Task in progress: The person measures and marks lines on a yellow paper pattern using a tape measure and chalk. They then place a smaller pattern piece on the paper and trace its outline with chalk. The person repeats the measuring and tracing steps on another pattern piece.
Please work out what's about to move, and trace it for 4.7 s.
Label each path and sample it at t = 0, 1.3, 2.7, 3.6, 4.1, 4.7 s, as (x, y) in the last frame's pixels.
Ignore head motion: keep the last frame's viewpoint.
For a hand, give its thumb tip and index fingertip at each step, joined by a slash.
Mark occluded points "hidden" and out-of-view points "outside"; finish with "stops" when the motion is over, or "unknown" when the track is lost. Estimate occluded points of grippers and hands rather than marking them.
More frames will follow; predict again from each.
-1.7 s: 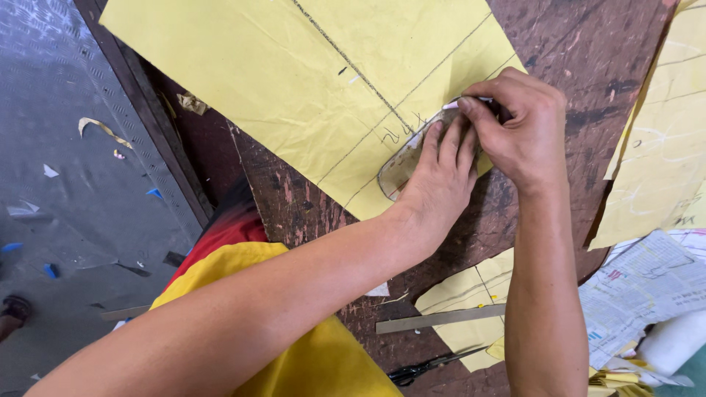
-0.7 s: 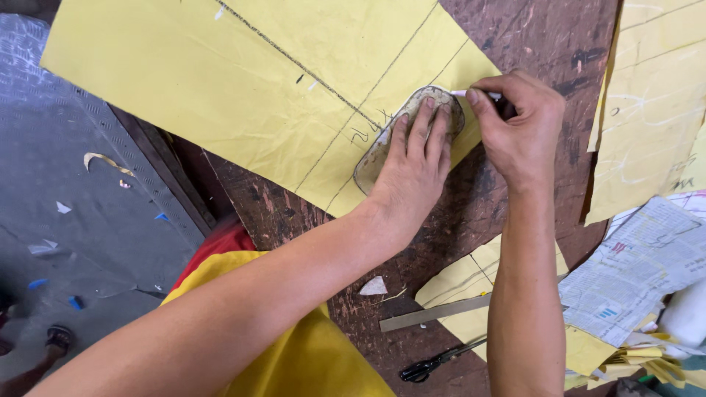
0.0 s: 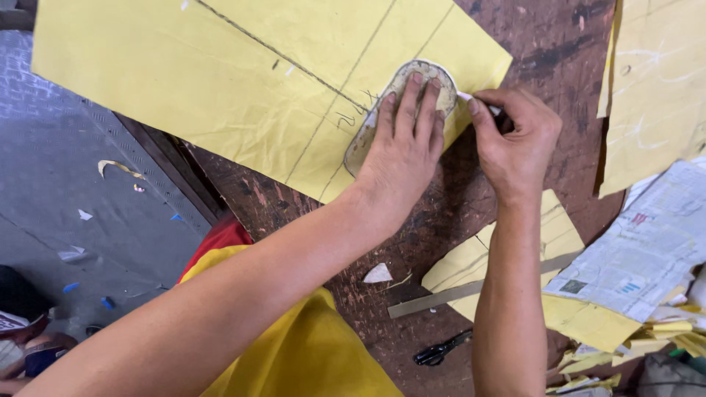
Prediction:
large yellow paper pattern: (265, 57) (265, 57) (265, 57) (265, 57) (295, 15) (315, 63)
small oval pattern template: (397, 121) (406, 120) (413, 126) (416, 120) (416, 124) (414, 118)
white chalk stick: (468, 97) (409, 192) (386, 185) (366, 186) (406, 182) (394, 182)
left hand: (407, 168)/(435, 109) (372, 159)/(427, 102) (389, 127)/(439, 101) (383, 146)/(454, 98) (386, 134)/(428, 101) (421, 82)/(432, 85)
right hand: (474, 103)/(481, 99) (407, 201)/(414, 192) (385, 192)/(391, 190) (363, 186)/(371, 182) (384, 165)/(409, 167) (378, 165)/(404, 167)

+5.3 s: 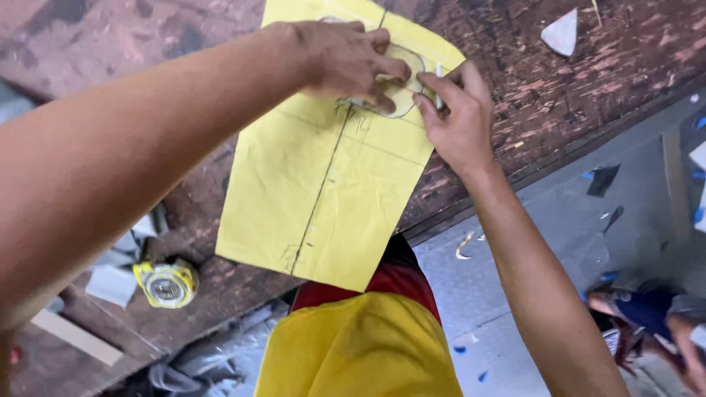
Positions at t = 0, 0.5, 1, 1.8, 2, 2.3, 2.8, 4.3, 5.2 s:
small oval pattern template: (370, 72) (369, 87) (380, 93) (367, 86) (367, 85) (368, 86) (363, 86) (372, 89) (363, 85)
white chalk stick: (438, 79) (453, 105) (442, 124) (408, 132) (402, 132) (398, 134) (387, 135) (378, 132) (431, 133)
left hand: (348, 100)/(391, 123) (349, 95)/(393, 120) (359, 103)/(399, 128) (363, 99)/(402, 118) (365, 101)/(402, 118) (363, 102)/(401, 118) (373, 103)/(412, 116) (375, 105)/(408, 110) (350, 94)/(392, 109)
right hand: (418, 106)/(422, 83) (444, 112)/(451, 86) (438, 124)/(444, 113) (404, 132)/(409, 123) (399, 131)/(404, 121) (391, 138)/(399, 126) (384, 138)/(391, 127) (375, 137)/(382, 124) (418, 148)/(419, 116)

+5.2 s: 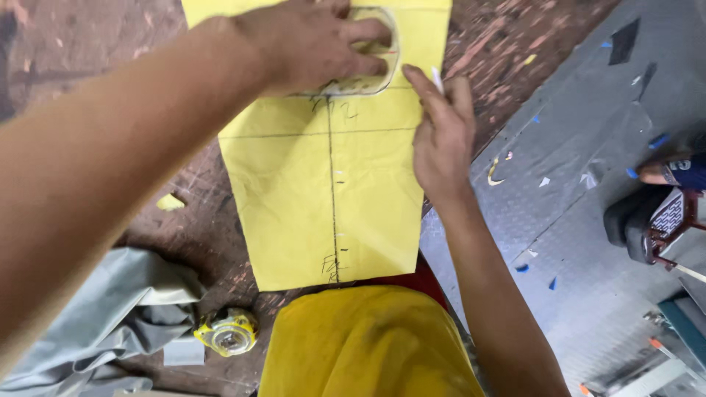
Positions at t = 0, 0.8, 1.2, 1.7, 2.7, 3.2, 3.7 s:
large yellow paper pattern: (331, 132) (332, 173) (330, 142) (342, 137) (358, 142) (372, 136) (372, 136)
small oval pattern template: (342, 55) (325, 95) (342, 53) (351, 25) (369, 15) (381, 1) outside
white chalk stick: (437, 79) (414, 99) outside outside outside outside outside
left hand: (332, 71)/(384, 68) (367, 116)/(361, 100) (384, 94)/(385, 64) (398, 78)/(395, 22) (414, 48)/(369, 2) (427, 21)/(332, 19) (451, 24)/(336, 17)
right hand: (427, 101)/(415, 66) (396, 127)/(397, 91) (485, 25)/outside outside outside outside outside

